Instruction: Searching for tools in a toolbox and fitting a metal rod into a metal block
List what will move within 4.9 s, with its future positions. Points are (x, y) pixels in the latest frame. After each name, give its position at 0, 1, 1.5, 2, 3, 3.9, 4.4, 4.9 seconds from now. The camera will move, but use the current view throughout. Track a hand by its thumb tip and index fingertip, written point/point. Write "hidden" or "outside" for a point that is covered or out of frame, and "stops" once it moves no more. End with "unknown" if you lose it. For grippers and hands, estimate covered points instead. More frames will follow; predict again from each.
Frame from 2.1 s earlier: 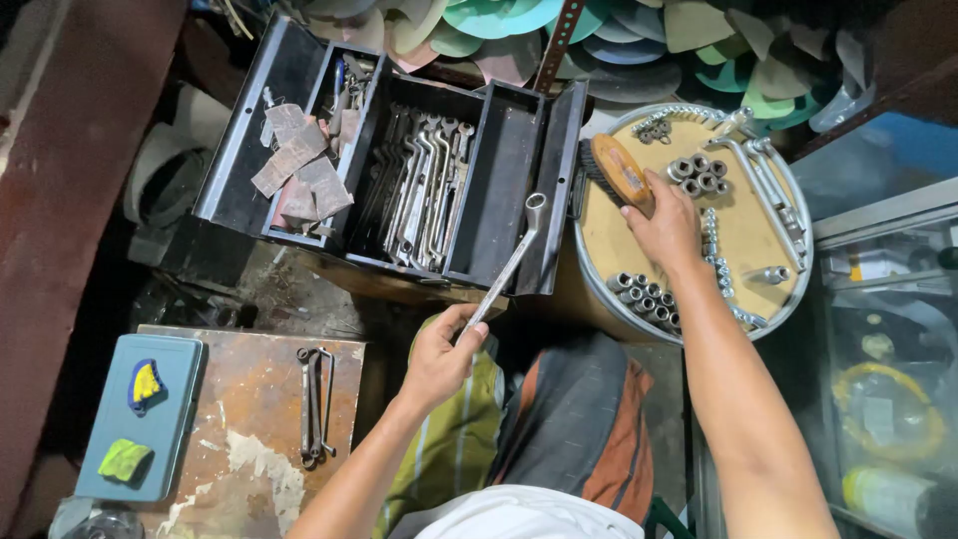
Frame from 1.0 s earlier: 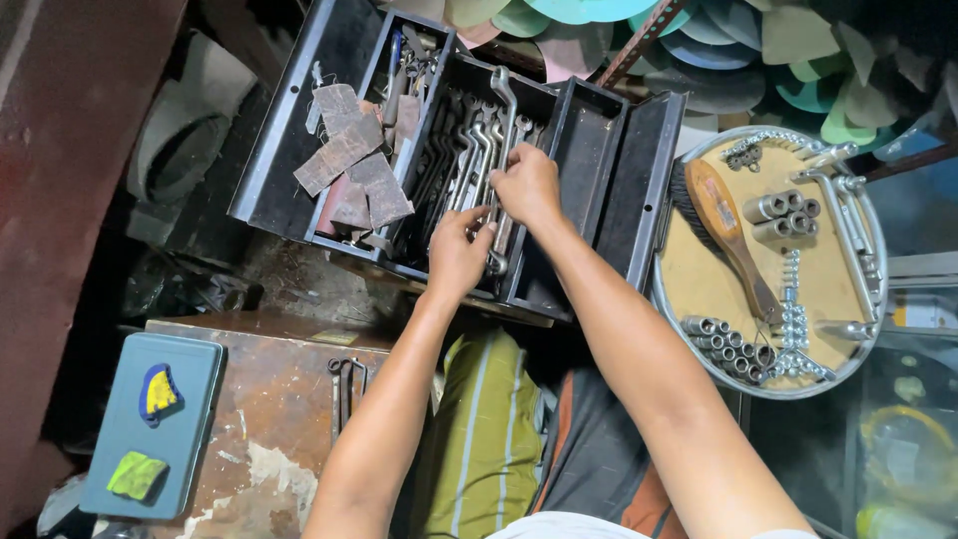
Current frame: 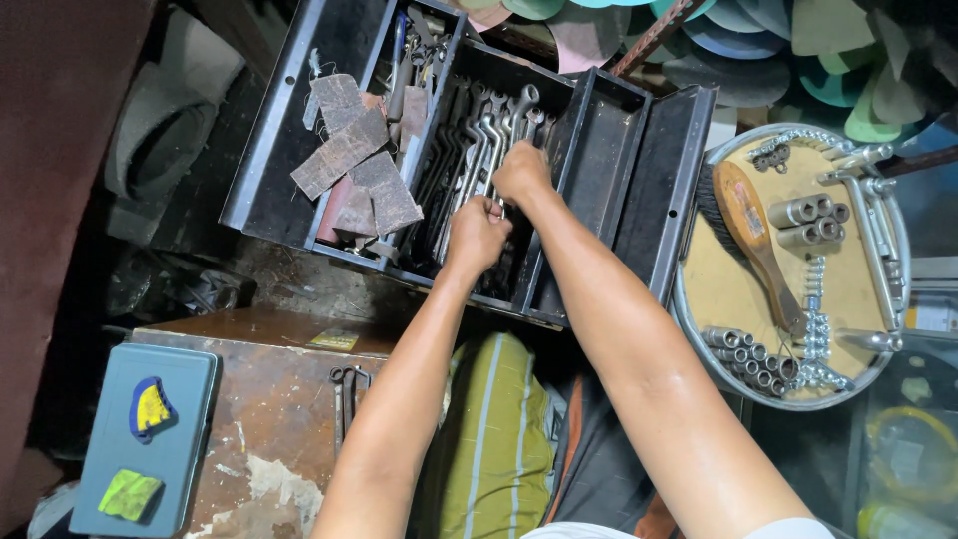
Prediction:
long silver offset ring wrench: (504, 172) (497, 190) (502, 189) (503, 184) (513, 181) (537, 279) stops
left hand: (503, 227)/(499, 217) (507, 233)/(510, 223) (504, 226)/(506, 219) (500, 223)/(504, 216) (499, 235)/(495, 226) (654, 297)/(643, 282) (925, 368)/(916, 341) outside
right hand: (507, 176)/(516, 166) (512, 172)/(512, 179) (501, 184)/(527, 167) (503, 189)/(525, 171) (495, 197)/(526, 169) (668, 306)/(681, 256) outside outside

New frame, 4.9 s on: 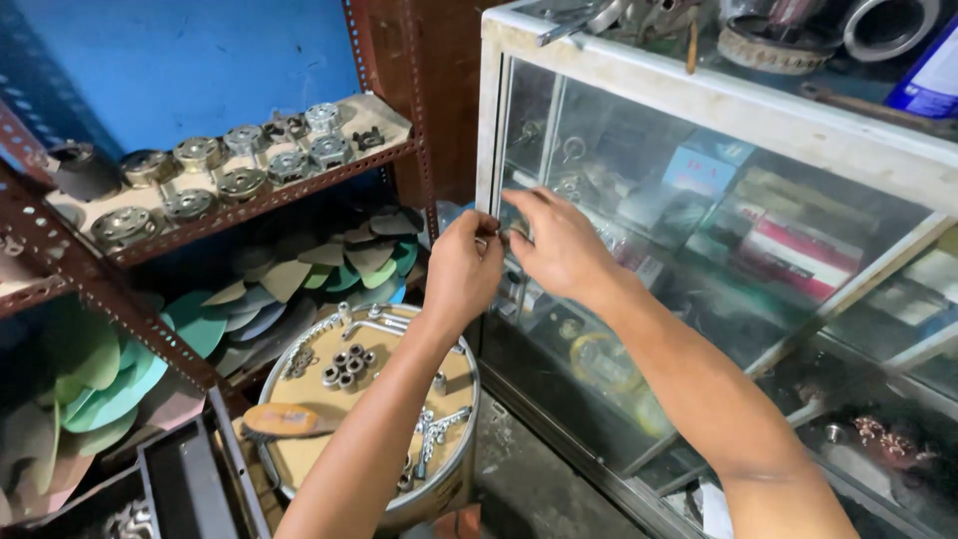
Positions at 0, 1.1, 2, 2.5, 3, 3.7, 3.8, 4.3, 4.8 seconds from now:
wooden brush with black bristles: (299, 424) (299, 424) (299, 424) (299, 424) (299, 424) (299, 424) (299, 424) (368, 412) outside
small silver open-end wrench: hidden hidden hidden (537, 12) (478, 68) (364, 468) (349, 509) outside outside
left hand: (498, 244)/(495, 235) (551, 68)/(530, 40) (528, 28)/(525, 51) (520, 44)/(519, 41) (469, 107)/(475, 89) (370, 507)/(370, 487) outside/(355, 526) outside outside
right hand: (513, 237)/(505, 197) (561, 18)/(535, 15) (545, 38)/(537, 44) (547, 12)/(541, 5) (488, 35)/(486, 25) (367, 452)/(364, 429) (347, 487)/(346, 469) (389, 431)/(378, 398) outside/(327, 519)

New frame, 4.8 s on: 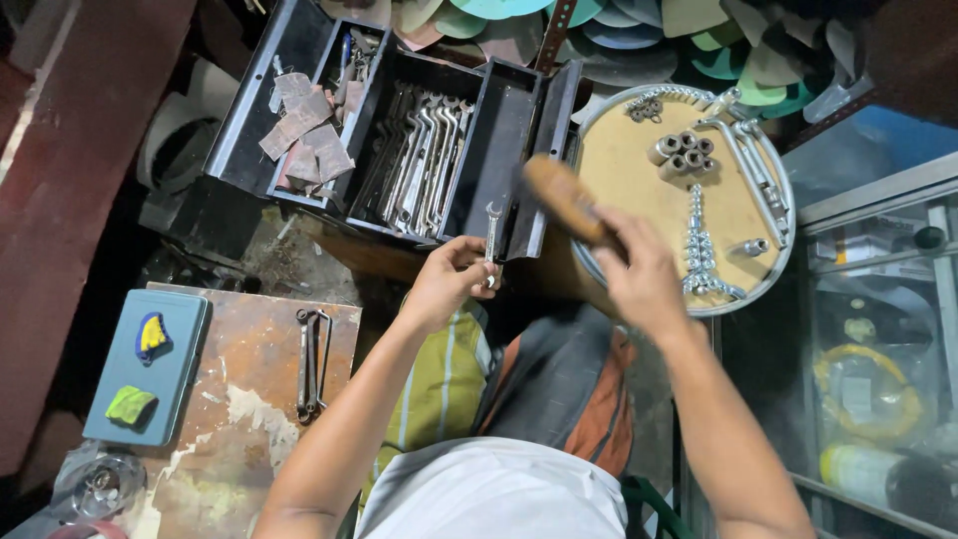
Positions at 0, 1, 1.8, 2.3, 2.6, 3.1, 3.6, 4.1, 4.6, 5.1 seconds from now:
wooden brush with black bristles: (579, 214) (599, 280) (567, 297) (540, 306) (542, 305) (569, 291) (545, 304) (572, 296) (577, 283) (639, 217)
small silver open-end wrench: (491, 244) (490, 300) (492, 287) (473, 294) (476, 297) (466, 274) (448, 279) (481, 290) (487, 295) (484, 302)
left hand: (491, 267)/(493, 247) (488, 317)/(492, 301) (484, 299)/(484, 285) (484, 303)/(482, 290) (488, 306)/(486, 293) (479, 282)/(470, 268) (464, 276)/(458, 275) (486, 291)/(480, 273) (490, 304)/(506, 286) (486, 304)/(504, 288)
right hand: (597, 252)/(595, 209) (598, 315)/(607, 286) (572, 334)/(583, 304) (569, 337)/(559, 309) (567, 335)/(556, 310) (580, 329)/(585, 302) (566, 341)/(563, 314) (579, 337)/(589, 305) (585, 325)/(593, 290) (642, 267)/(658, 226)

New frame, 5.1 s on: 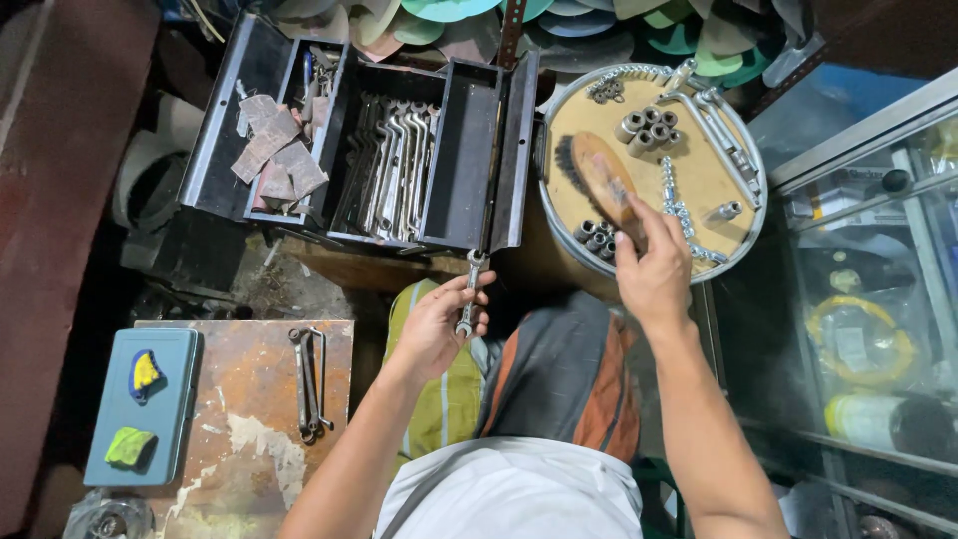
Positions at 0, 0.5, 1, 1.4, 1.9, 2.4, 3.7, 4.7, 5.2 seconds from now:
wooden brush with black bristles: (611, 192) (589, 125) (584, 125) (600, 132) stops
small silver open-end wrench: (470, 292) (451, 275) (441, 270) (433, 253) (403, 218) (400, 106) (437, 138) hidden hidden
left hand: (472, 293)/(488, 276) (455, 277)/(459, 262) (440, 275)/(444, 255) (434, 258)/(431, 241) (400, 236)/(398, 227) (354, 188)/(362, 186) (424, 196)/(431, 202) (357, 267)/(361, 268) (340, 359)/(343, 357)
right hand: (618, 238)/(628, 196) (591, 150)/(592, 120) (588, 154)/(591, 120) (530, 173)/(529, 148) (405, 209)/(410, 205) (403, 115)/(395, 85) (427, 153)/(433, 161) (436, 219)/(434, 220) (381, 335)/(378, 331)

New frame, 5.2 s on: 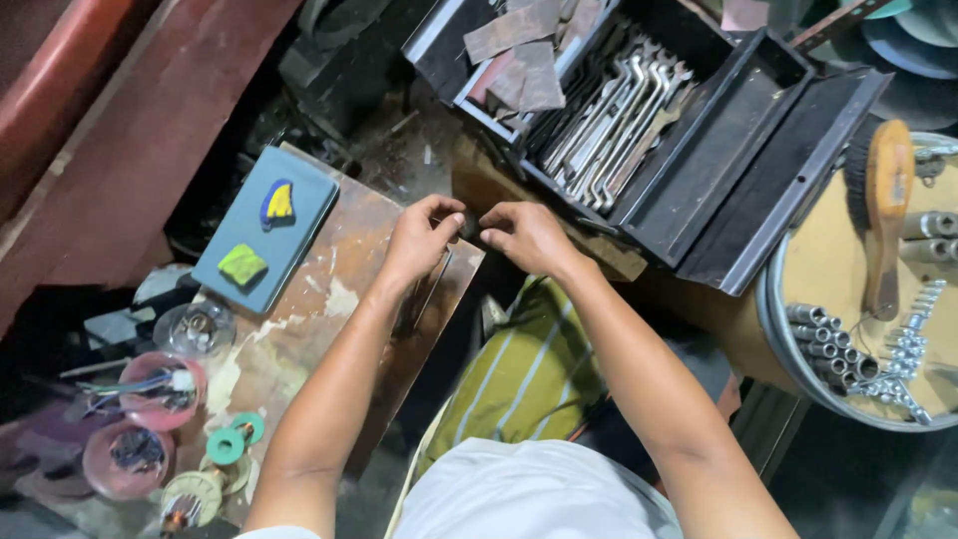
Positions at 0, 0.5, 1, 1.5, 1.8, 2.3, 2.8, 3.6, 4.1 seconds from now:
wooden brush with black bristles: (886, 210) (886, 210) (886, 210) (886, 210) (886, 210) (885, 213) (760, 349) (735, 430) (744, 453)
dark tarnished ring wrench: (415, 299) (419, 287) (415, 277) (620, 303) (648, 304) (636, 298) (609, 323) (615, 363) (624, 358)
left hand: (456, 291)/(455, 287) (418, 306)/(416, 301) (403, 289)/(402, 283) (615, 321)/(620, 311) (648, 321)/(655, 311) (641, 314)/(644, 305) (608, 342)/(615, 334) (622, 386)/(632, 376) (620, 390)/(632, 385)
right hand: (502, 287)/(498, 280) (433, 312)/(430, 301) (429, 297)/(429, 284) (632, 310)/(641, 305) (794, 277)/(807, 267) (878, 247)/(913, 211) (761, 398)/(781, 368) (736, 481)/(760, 456) (745, 504)/(765, 477)

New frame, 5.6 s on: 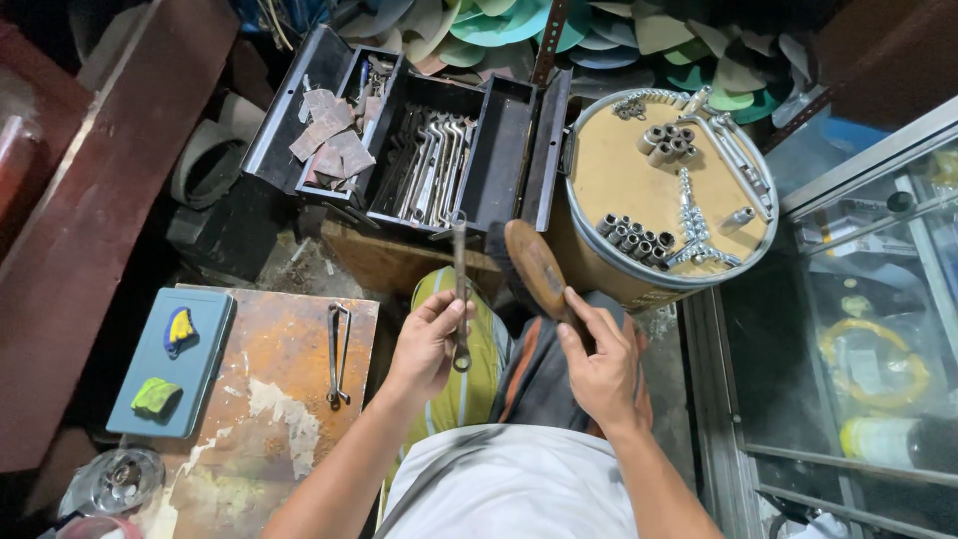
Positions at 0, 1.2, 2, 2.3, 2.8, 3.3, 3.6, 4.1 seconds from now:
wooden brush with black bristles: (545, 280) (608, 215) (611, 145) (615, 151) (630, 137) (638, 143) stops
dark tarnished ring wrench: (460, 292) (401, 277) (414, 270) (411, 276) (425, 284) (464, 270) (463, 265) (446, 202)
left hand: (465, 307)/(465, 294) (409, 274)/(402, 277) (430, 282)/(423, 265) (421, 284)/(420, 268) (439, 288)/(433, 281) (458, 296)/(458, 267) (450, 295)/(451, 262) (436, 255)/(433, 234)
right hand: (561, 326)/(564, 291) (621, 262)/(624, 226) (618, 169)/(618, 142) (621, 178)/(621, 150) (603, 167)/(613, 136) (478, 254)/(477, 238) (488, 238)/(485, 227) (468, 153)/(471, 143)

